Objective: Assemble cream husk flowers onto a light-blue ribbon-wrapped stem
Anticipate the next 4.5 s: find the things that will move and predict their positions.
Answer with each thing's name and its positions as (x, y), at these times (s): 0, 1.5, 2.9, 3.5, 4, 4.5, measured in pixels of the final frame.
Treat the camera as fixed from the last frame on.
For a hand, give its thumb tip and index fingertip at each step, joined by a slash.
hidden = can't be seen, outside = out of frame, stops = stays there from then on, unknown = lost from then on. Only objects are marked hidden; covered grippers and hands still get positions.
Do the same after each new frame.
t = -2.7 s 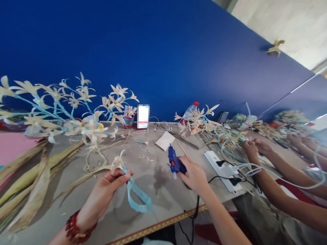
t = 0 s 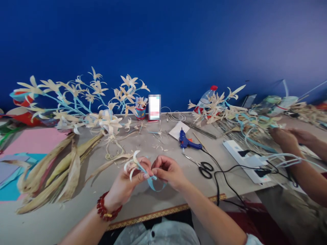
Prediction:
husk flower stem with trailing light-blue ribbon: (143, 170) (141, 159) (144, 167) (143, 170) (142, 162) (134, 159)
left hand: (149, 173)/(150, 175) (146, 162)/(147, 162) (148, 168)/(150, 169) (149, 171)/(151, 174) (144, 162)/(143, 162) (134, 157)/(133, 157)
right hand: (152, 171)/(158, 170) (145, 173)/(142, 172) (156, 168)/(160, 167) (153, 174)/(150, 174) (167, 160)/(161, 164) (201, 158)/(187, 161)

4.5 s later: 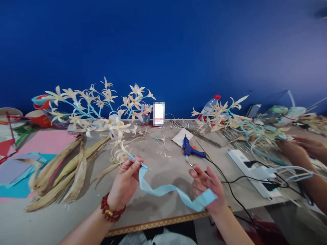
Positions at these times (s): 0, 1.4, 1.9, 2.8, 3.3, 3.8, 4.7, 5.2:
husk flower stem with trailing light-blue ribbon: (139, 163) (145, 166) (149, 169) (151, 172) (151, 175) (150, 175) (150, 170) (150, 171)
left hand: (139, 161)/(138, 161) (145, 165)/(144, 164) (149, 168)/(148, 167) (152, 172)/(154, 172) (153, 175)/(156, 177) (154, 177)/(154, 181) (153, 173)/(152, 173) (152, 174)/(152, 172)
right hand: (205, 166)/(190, 169) (168, 183)/(158, 177) (157, 180)/(153, 182) (165, 175)/(164, 178) (161, 177)/(164, 178) (159, 182)/(162, 181) (160, 179)/(160, 179) (158, 180)/(160, 180)

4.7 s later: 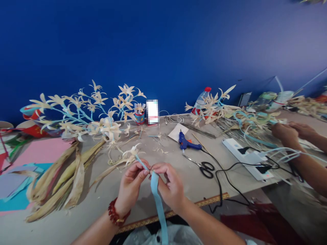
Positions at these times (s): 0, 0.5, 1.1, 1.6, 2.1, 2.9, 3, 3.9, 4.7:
husk flower stem with trailing light-blue ribbon: (145, 167) (145, 168) (144, 166) (146, 168) (146, 168) (139, 164) (140, 165) (145, 168) (145, 167)
small husk flower with short blue stem: (157, 136) (157, 136) (157, 136) (157, 136) (157, 136) (156, 143) (155, 152) (147, 155) (144, 157)
left hand: (148, 170)/(147, 170) (147, 171)/(148, 168) (144, 168)/(144, 167) (147, 169)/(148, 169) (149, 170)/(148, 171) (142, 167)/(141, 167) (143, 168)/(142, 168) (147, 169)/(146, 170) (148, 169)/(147, 169)
right hand: (155, 175)/(155, 174) (153, 175)/(154, 175) (155, 175)/(150, 175) (157, 179)/(151, 178) (166, 184)/(159, 183) (160, 146)/(155, 145) (162, 156)/(154, 154) (150, 166)/(150, 162) (150, 166)/(148, 162)

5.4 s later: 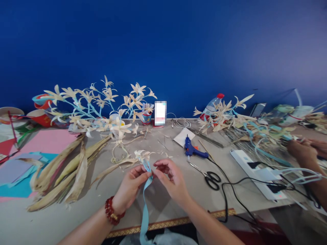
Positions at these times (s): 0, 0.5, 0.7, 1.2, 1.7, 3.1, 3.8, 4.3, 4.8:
blue hot glue gun: (191, 148) (191, 148) (191, 148) (191, 148) (191, 149) (203, 148) (177, 178) (169, 198) (168, 199)
right hand: (157, 172)/(156, 166) (156, 184)/(148, 179) (154, 181)/(149, 184) (154, 190)/(147, 190) (198, 153)/(194, 146) (198, 154)/(194, 156) (168, 183)/(169, 181) (173, 204)/(175, 201) (175, 202)/(173, 201)

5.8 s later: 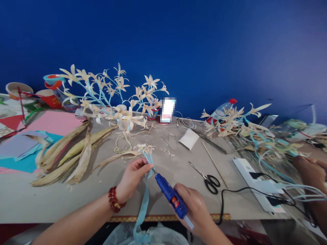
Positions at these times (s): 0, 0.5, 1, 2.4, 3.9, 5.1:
blue hot glue gun: (172, 195) (172, 197) (171, 197) (194, 153) stops
husk flower stem with trailing light-blue ribbon: (150, 163) (150, 162) (150, 162) (150, 161) (153, 170) (156, 172)
small husk flower with short blue stem: (149, 152) (149, 152) (149, 152) (148, 151) (150, 158) (152, 159)
left hand: (153, 164)/(151, 165) (152, 164)/(151, 166) (153, 165)/(150, 166) (152, 165)/(149, 167) (155, 171)/(155, 171) (158, 174)/(159, 176)
right hand: (175, 199)/(176, 201) (176, 201)/(176, 201) (176, 200)/(176, 202) (200, 160)/(198, 153) (164, 176)/(164, 179) (160, 175)/(166, 178)

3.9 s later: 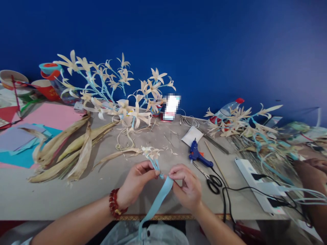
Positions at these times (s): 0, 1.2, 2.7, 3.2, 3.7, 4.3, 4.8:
husk flower stem with trailing light-blue ribbon: (157, 170) (161, 172) (161, 175) (160, 175) (161, 177) stops
small husk flower with short blue stem: (155, 157) (157, 158) (155, 158) (156, 156) (154, 159) (155, 164) (155, 164)
left hand: (160, 171)/(160, 171) (163, 175)/(164, 177) (163, 177)/(161, 177) (164, 176)/(162, 176) (164, 178)/(163, 179) (163, 179)/(162, 181) (166, 177)/(165, 181)
right hand: (169, 177)/(170, 180) (165, 175)/(171, 179) (160, 180)/(162, 185) (159, 179)/(159, 186) (160, 181)/(157, 188) (160, 190)/(155, 201) (154, 187)/(152, 202)

